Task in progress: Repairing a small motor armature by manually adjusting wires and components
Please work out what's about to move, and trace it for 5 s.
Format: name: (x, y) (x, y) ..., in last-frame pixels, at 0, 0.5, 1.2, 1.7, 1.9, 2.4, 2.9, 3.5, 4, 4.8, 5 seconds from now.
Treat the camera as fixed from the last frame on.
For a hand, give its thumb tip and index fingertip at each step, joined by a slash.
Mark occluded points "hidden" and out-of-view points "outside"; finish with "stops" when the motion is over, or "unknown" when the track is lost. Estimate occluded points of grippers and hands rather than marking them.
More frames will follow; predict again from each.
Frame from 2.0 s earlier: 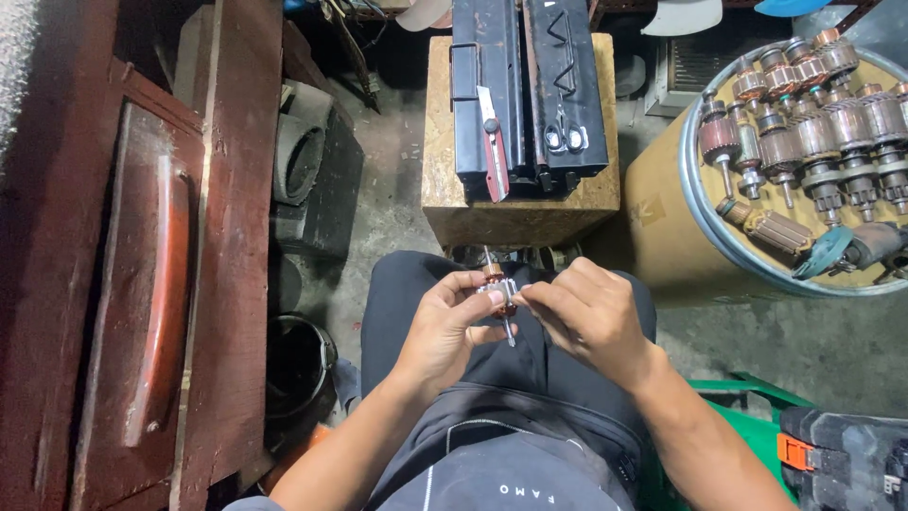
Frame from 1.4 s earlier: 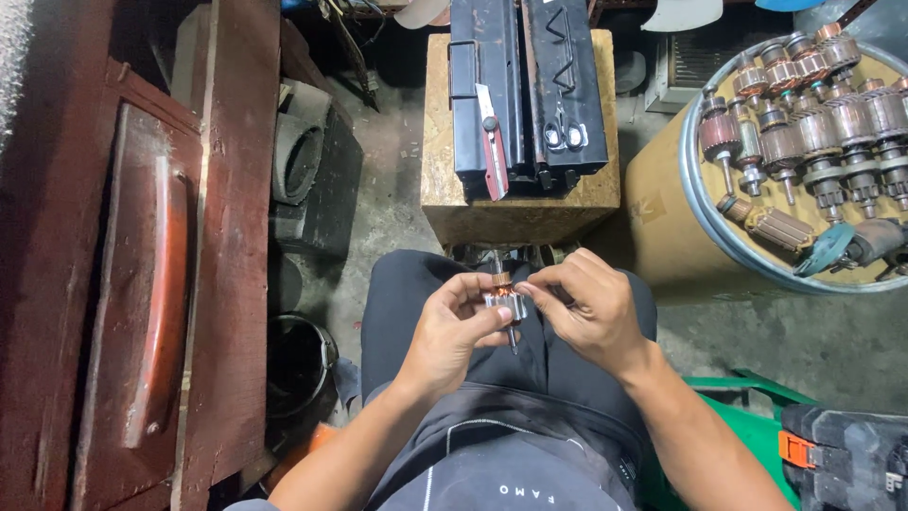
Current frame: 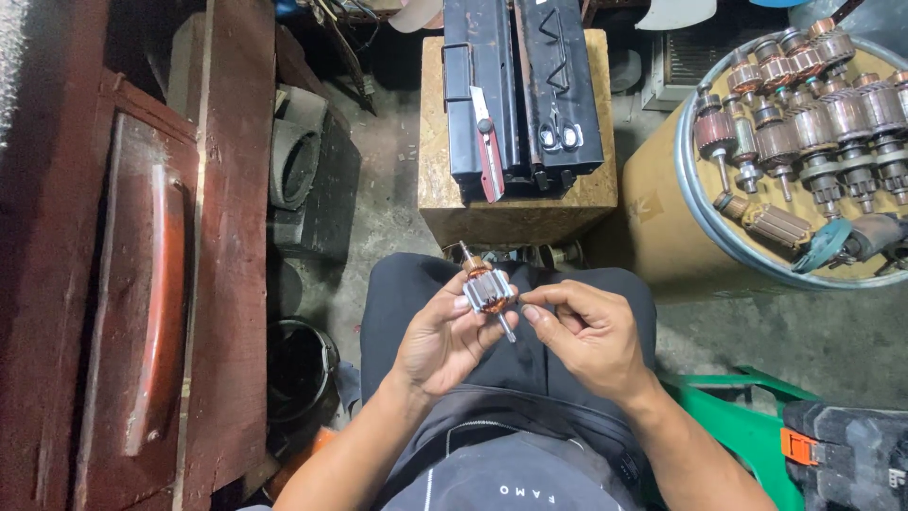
small copper-wound motor armature: (487, 290) (492, 286) (498, 303) (503, 311) (506, 315) (510, 321) (500, 313) (486, 286) (491, 286) (495, 301) (497, 303)
left hand: (471, 303)/(489, 267) (482, 291)/(489, 272) (507, 307)/(493, 287) (514, 324)/(499, 290) (508, 328)/(502, 290) (503, 339)/(504, 299) (487, 329)/(492, 286) (471, 299)/(492, 266) (478, 294)/(489, 278) (507, 305)/(492, 287) (510, 311)/(493, 288)
right hand: (528, 309)/(525, 305) (527, 311)/(515, 309) (522, 294)/(520, 295) (525, 288)/(525, 288) (527, 295)/(532, 291) (537, 295)/(544, 291) (536, 300)/(540, 295) (525, 310)/(519, 302) (522, 311)/(511, 309) (522, 296)/(519, 299) (521, 294)/(519, 297)

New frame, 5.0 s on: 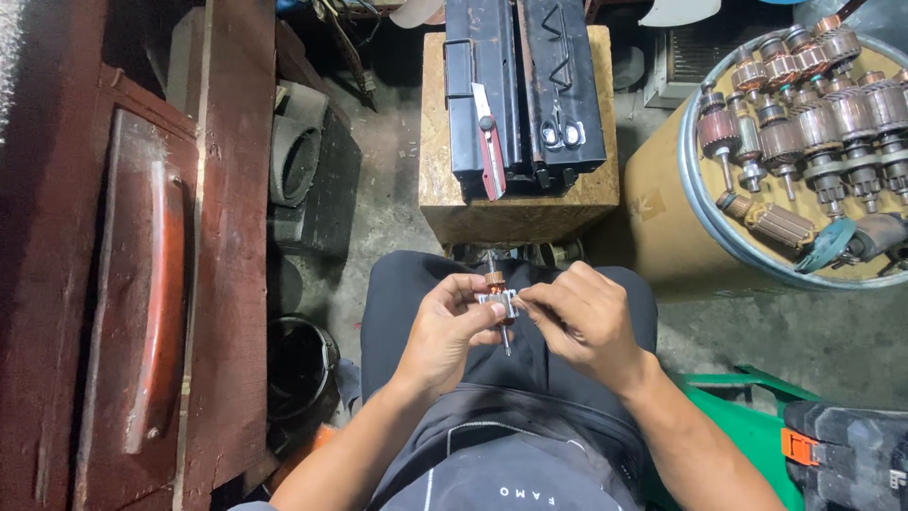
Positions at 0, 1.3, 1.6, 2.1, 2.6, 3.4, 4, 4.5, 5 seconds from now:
small copper-wound motor armature: (499, 302) (509, 316) (503, 314) (492, 286) (496, 285) (499, 299) (505, 305) (509, 311) (498, 307)
left hand: (512, 310)/(496, 287) (499, 334)/(500, 294) (490, 333)/(497, 289) (479, 300)/(498, 268) (487, 293)/(494, 272) (511, 307)/(495, 286) (509, 322)/(502, 285) (501, 331)/(504, 291) (485, 327)/(493, 282)
right hand: (524, 294)/(522, 296) (537, 296)/(545, 296) (537, 302)/(540, 299) (531, 311)/(526, 302) (530, 306)/(518, 307) (525, 295)/(528, 297) (528, 287)/(535, 289) (536, 287)/(547, 290) (535, 295)/(539, 294)

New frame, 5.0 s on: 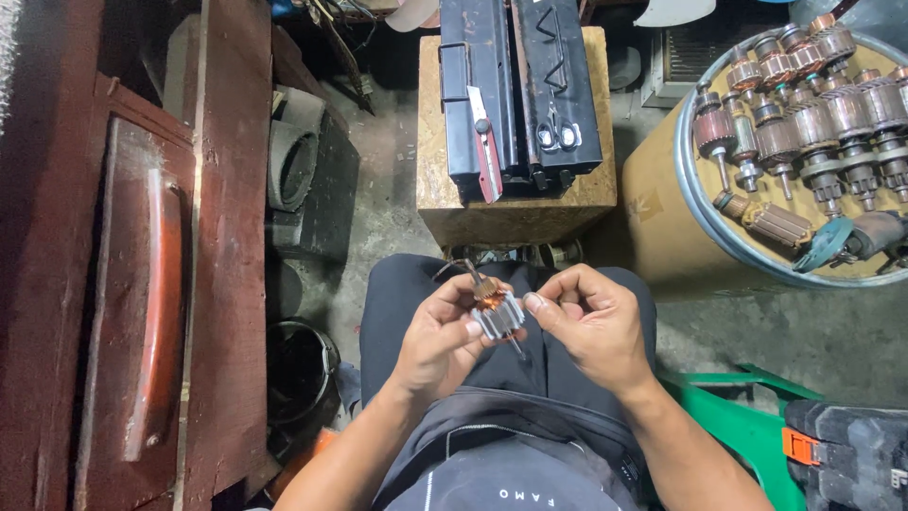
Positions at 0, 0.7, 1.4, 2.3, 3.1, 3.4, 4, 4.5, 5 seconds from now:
small copper-wound motor armature: (497, 312) (490, 285) (496, 297) (506, 316) (504, 322) (491, 309) (491, 291) (493, 292) (495, 302)
left hand: (484, 332)/(492, 287) (474, 298)/(492, 268) (500, 300)/(487, 287) (504, 334)/(502, 294) (494, 342)/(494, 299) (477, 323)/(493, 283) (477, 307)/(499, 274) (487, 297)/(489, 280) (503, 308)/(488, 288)
right hand: (534, 299)/(538, 298) (526, 319)/(521, 309) (531, 310)/(518, 313) (528, 295)/(537, 297) (533, 303)/(543, 304) (532, 310)/(534, 304) (526, 324)/(521, 314) (527, 316)/(514, 322) (527, 311)/(519, 310)

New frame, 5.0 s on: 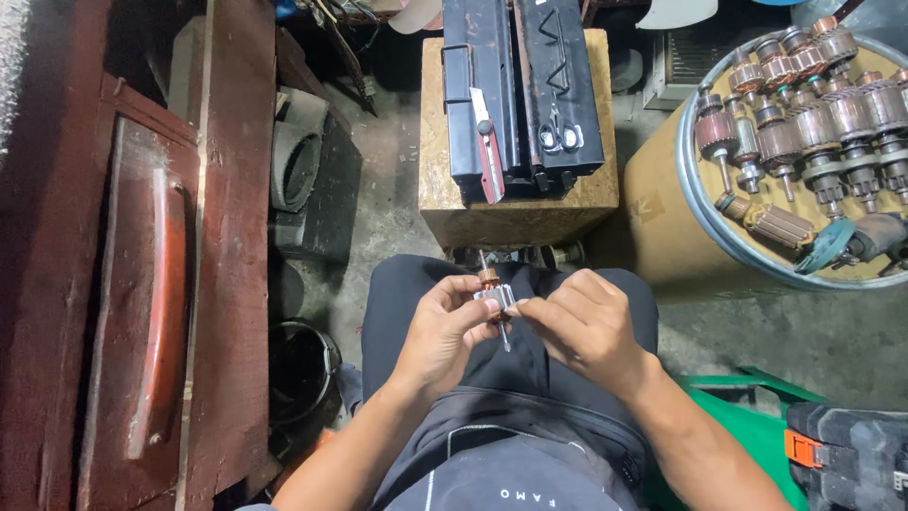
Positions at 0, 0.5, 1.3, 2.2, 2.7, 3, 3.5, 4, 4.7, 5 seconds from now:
small copper-wound motor armature: (497, 299) (501, 310) (511, 317) (493, 304) (490, 289) (492, 289) (496, 296) (501, 305) (509, 312) (510, 316)
left hand: (505, 305)/(490, 285) (516, 325)/(502, 289) (502, 334)/(502, 295) (478, 321)/(496, 281) (477, 305)/(494, 273) (484, 296)/(488, 272) (503, 303)/(489, 285) (512, 317)/(494, 286) (504, 330)/(501, 290) (502, 334)/(500, 294)
right hand: (529, 307)/(521, 307) (524, 290)/(527, 292) (535, 293)/(545, 299) (530, 312)/(528, 306) (528, 319)/(523, 313) (527, 314)/(517, 305) (530, 310)/(521, 314) (525, 292)/(525, 294) (534, 294)/(542, 294) (537, 294)/(545, 294)

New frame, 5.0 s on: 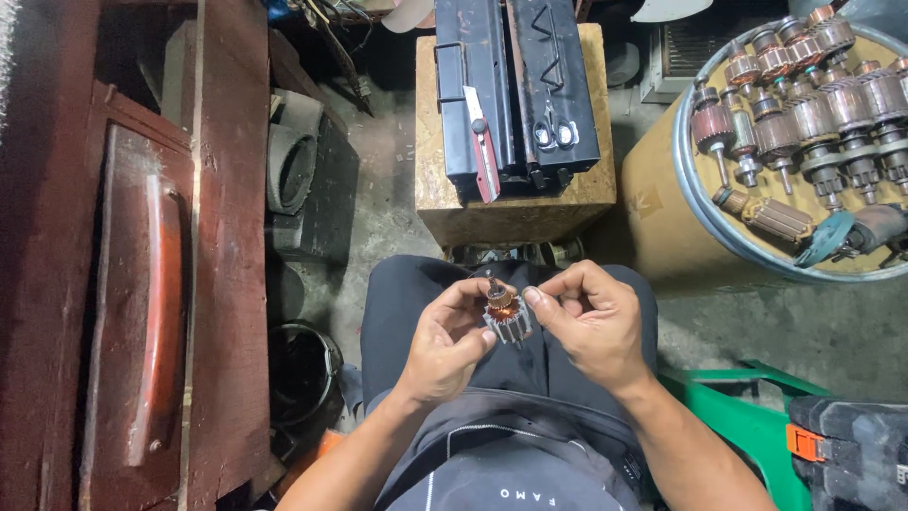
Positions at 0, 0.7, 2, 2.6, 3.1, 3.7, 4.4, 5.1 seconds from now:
small copper-wound motor armature: (505, 317) (491, 303) (486, 282) (483, 284) (497, 301) (518, 323) (521, 331) (516, 333)
left hand: (497, 335)/(495, 294) (477, 318)/(491, 280) (471, 299)/(488, 266) (466, 298)/(488, 270) (497, 317)/(489, 273) (522, 342)/(519, 297) (521, 346)/(531, 303) (514, 347)/(521, 304)
right hand: (533, 294)/(541, 294) (532, 310)/(532, 302) (520, 321)/(514, 316) (516, 326)/(506, 317) (533, 331)/(524, 319) (536, 313)/(527, 316) (542, 326)/(523, 324) (532, 330)/(518, 327)

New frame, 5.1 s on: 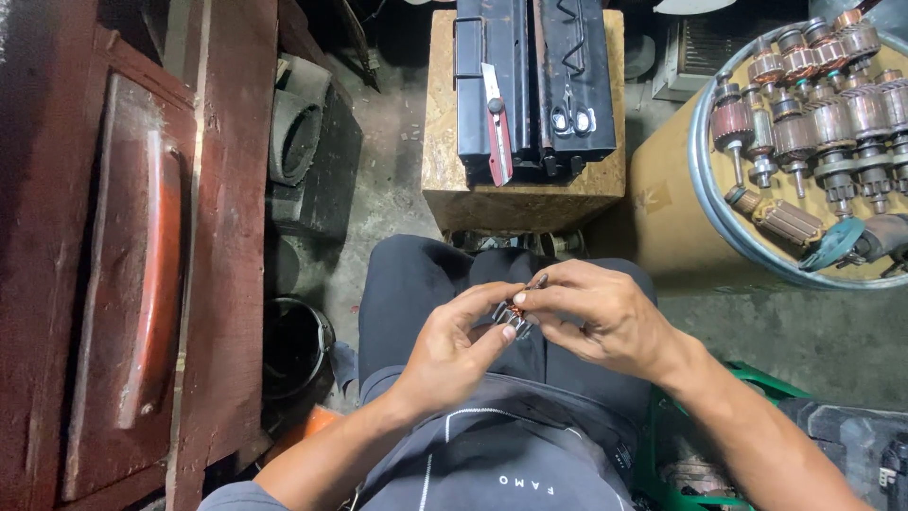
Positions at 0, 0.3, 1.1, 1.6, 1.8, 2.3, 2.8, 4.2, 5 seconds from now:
small copper-wound motor armature: (515, 315) (515, 308) (514, 300) (514, 260) (511, 259) (510, 257) (502, 251) (511, 278) (516, 290)
left hand: (512, 330)/(522, 287) (510, 324)/(520, 285) (516, 314)/(523, 277) (507, 271)/(502, 248) (507, 269)/(503, 244) (507, 261)/(503, 233) (498, 255)/(494, 233) (522, 273)/(513, 260) (522, 307)/(514, 260)
right hand: (532, 313)/(518, 309) (531, 301)/(517, 298) (528, 292)/(510, 285) (516, 298)/(531, 274) (520, 290)/(524, 277) (520, 291)/(518, 277) (513, 292)/(506, 273) (538, 279)/(531, 278) (542, 272)/(539, 270)

